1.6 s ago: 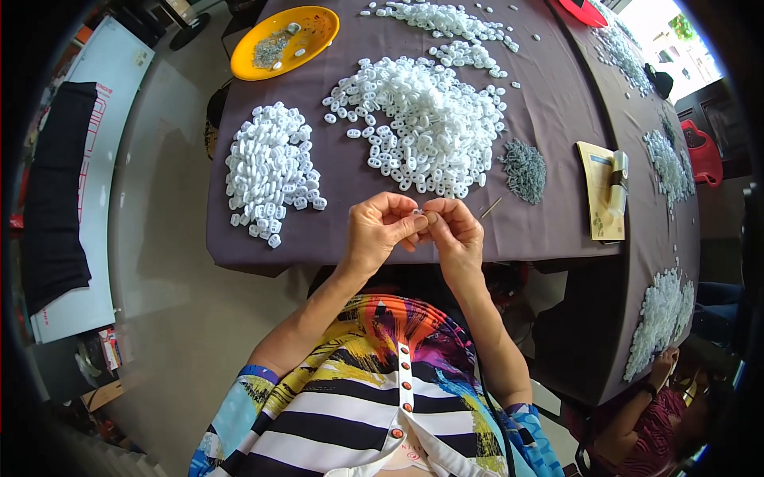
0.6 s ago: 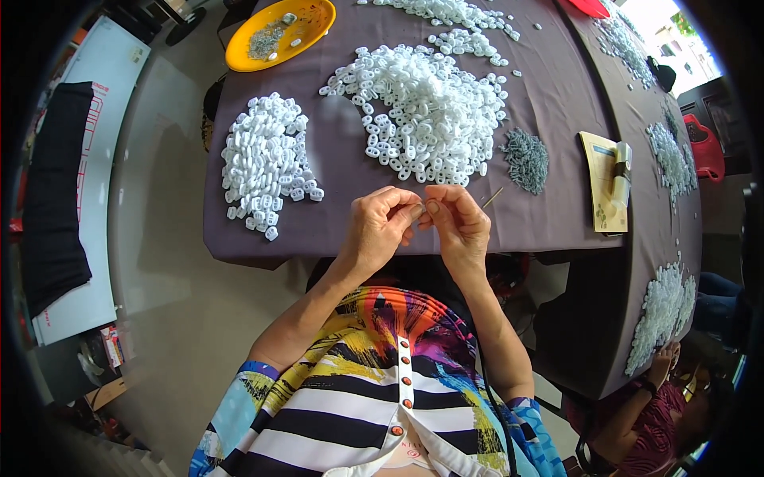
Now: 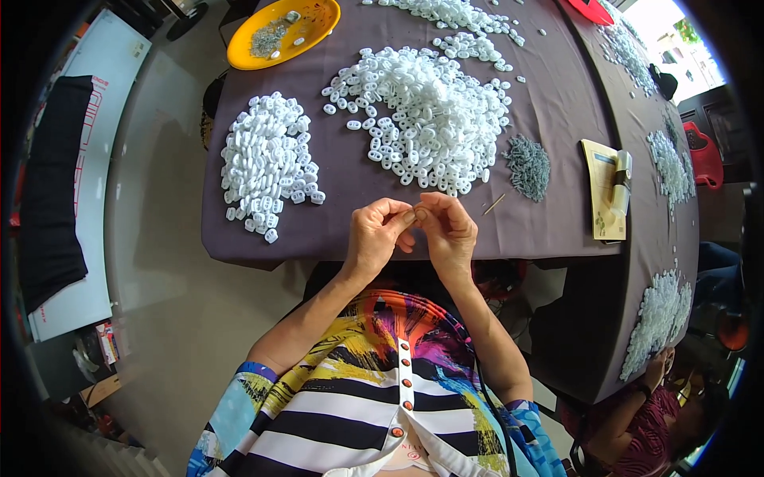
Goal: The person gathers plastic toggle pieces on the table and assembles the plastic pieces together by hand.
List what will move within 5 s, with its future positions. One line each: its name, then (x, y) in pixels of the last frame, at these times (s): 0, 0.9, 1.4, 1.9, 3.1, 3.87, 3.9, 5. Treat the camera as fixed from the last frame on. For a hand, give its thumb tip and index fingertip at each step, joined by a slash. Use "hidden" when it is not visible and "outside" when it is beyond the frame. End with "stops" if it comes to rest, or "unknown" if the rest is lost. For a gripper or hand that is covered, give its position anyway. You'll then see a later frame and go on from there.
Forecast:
white plastic toggle piece with grey insert: (415, 209) (387, 199) (391, 203) (405, 197) (408, 202) (414, 211) stops
left hand: (414, 211)/(415, 212) (381, 196)/(387, 198) (385, 199)/(389, 202) (398, 194)/(402, 194) (402, 198)/(406, 199) (411, 207)/(413, 208) stops
right hand: (420, 212)/(423, 199) (408, 184)/(410, 177) (410, 202)/(410, 189) (415, 213)/(417, 205) (425, 210)/(419, 201) (436, 200)/(435, 188) (435, 200)/(434, 188) (428, 206)/(426, 192)

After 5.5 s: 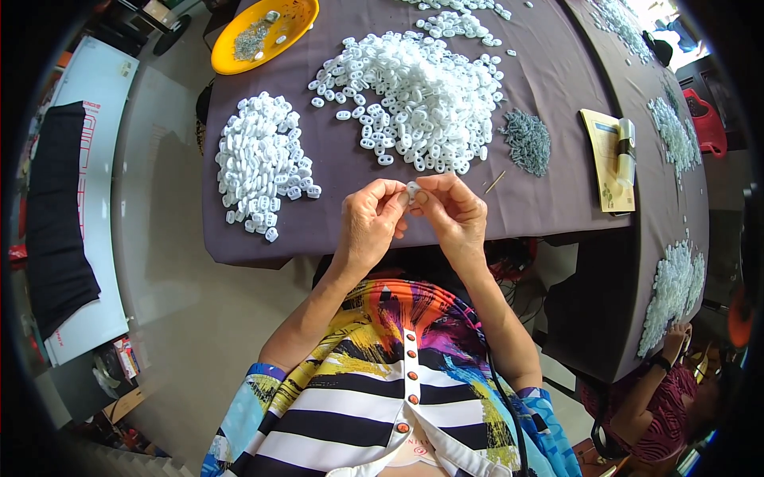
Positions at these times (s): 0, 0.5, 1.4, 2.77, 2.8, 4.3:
right hand: (421, 193)/(419, 182) (417, 195)/(415, 181) (408, 210)/(409, 182) (413, 212)/(415, 182) (413, 212)/(415, 181) (420, 205)/(424, 174)

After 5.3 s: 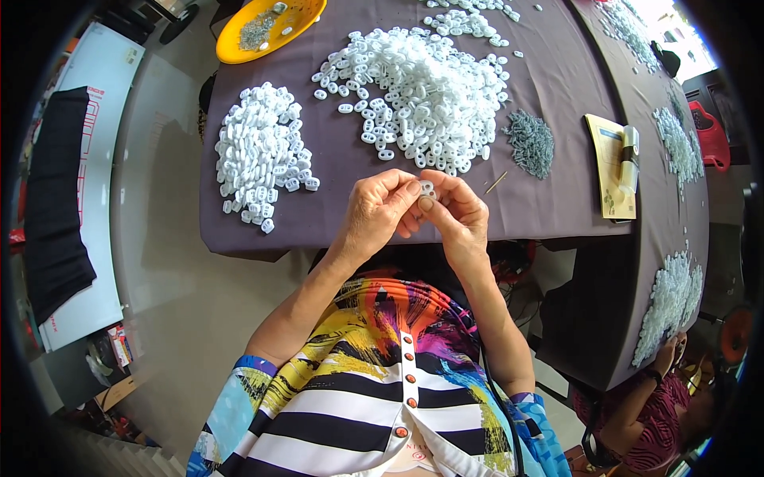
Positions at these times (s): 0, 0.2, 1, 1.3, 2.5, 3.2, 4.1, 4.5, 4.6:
left hand: (418, 183)/(426, 190) (418, 182)/(427, 191) (417, 181)/(420, 192) (418, 183)/(421, 196) (420, 177)/(424, 185) (413, 179)/(417, 189) (411, 183)/(410, 199) stops
right hand: (424, 200)/(424, 175) (425, 199)/(426, 173) (418, 200)/(423, 169) (420, 200)/(421, 174) (419, 196)/(420, 170) (413, 197)/(413, 169) (408, 204)/(408, 177) stops

